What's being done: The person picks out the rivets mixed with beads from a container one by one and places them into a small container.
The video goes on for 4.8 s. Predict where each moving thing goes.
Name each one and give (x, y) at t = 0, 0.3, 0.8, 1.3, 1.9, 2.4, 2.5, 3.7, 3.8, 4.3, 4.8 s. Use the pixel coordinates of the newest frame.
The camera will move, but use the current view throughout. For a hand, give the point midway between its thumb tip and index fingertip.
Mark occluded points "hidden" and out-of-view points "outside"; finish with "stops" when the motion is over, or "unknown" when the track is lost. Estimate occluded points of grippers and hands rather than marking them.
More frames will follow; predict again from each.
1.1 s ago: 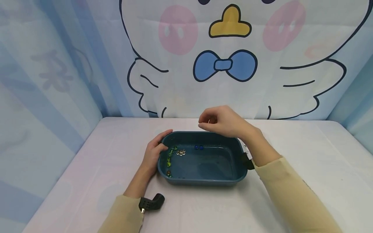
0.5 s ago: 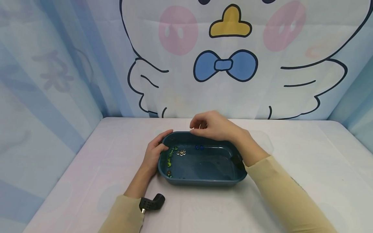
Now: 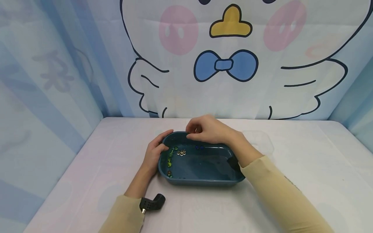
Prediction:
right hand: (189, 135) (187, 138) (185, 142) (186, 144) (185, 147) (186, 150) (186, 150) (188, 154) (188, 154) (190, 155) (192, 156)

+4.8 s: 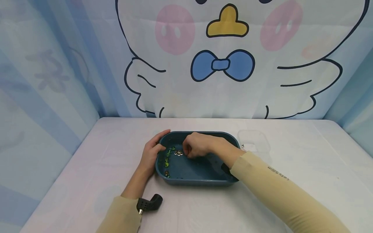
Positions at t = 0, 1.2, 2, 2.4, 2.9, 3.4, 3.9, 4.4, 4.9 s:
small metal rivet: (186, 155) (186, 157) (185, 155) (184, 149) (184, 146) (185, 139) (193, 133) (208, 130) (219, 128)
right hand: (189, 156) (189, 158) (187, 155) (187, 150) (186, 146) (188, 140) (195, 134) (211, 131) (222, 130)

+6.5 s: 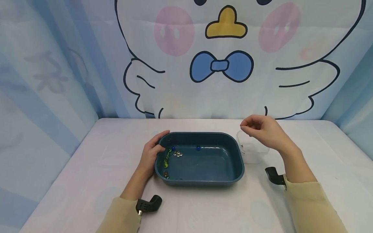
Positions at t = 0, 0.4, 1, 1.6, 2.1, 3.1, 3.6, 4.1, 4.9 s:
small metal rivet: (241, 126) (246, 124) (247, 127) (246, 131) (254, 151) stops
right hand: (242, 128) (247, 126) (248, 129) (247, 132) (247, 132) (242, 130) (234, 131) (228, 129) (221, 125)

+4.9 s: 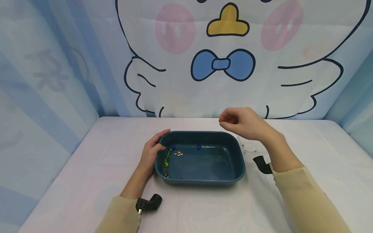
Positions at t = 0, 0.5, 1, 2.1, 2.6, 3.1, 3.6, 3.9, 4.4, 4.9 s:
right hand: (222, 124) (213, 122) (202, 122) (188, 131) (187, 137) (186, 140) (185, 144) (183, 147) (183, 150) (182, 153)

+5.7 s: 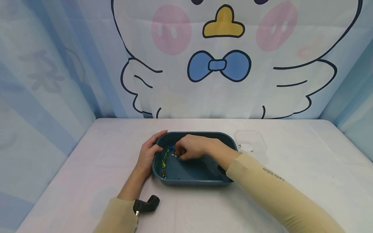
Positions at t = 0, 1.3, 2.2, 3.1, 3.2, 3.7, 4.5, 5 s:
small metal rivet: (178, 156) (182, 157) (180, 157) (177, 151) (177, 151) (176, 148) (175, 139) (181, 131)
right hand: (180, 157) (184, 158) (182, 156) (180, 151) (180, 151) (179, 147) (178, 139) (184, 132)

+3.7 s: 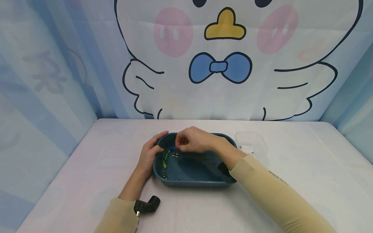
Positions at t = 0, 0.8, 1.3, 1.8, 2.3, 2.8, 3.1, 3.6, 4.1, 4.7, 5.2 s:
small metal rivet: (177, 148) (177, 140) (182, 132) (191, 129) (201, 127) (209, 126) (216, 126) (227, 127) (235, 125) (238, 125) (243, 130)
right hand: (180, 148) (179, 140) (185, 133) (194, 131) (204, 129) (212, 129) (219, 128) (229, 129) (237, 127) (241, 127) (245, 132)

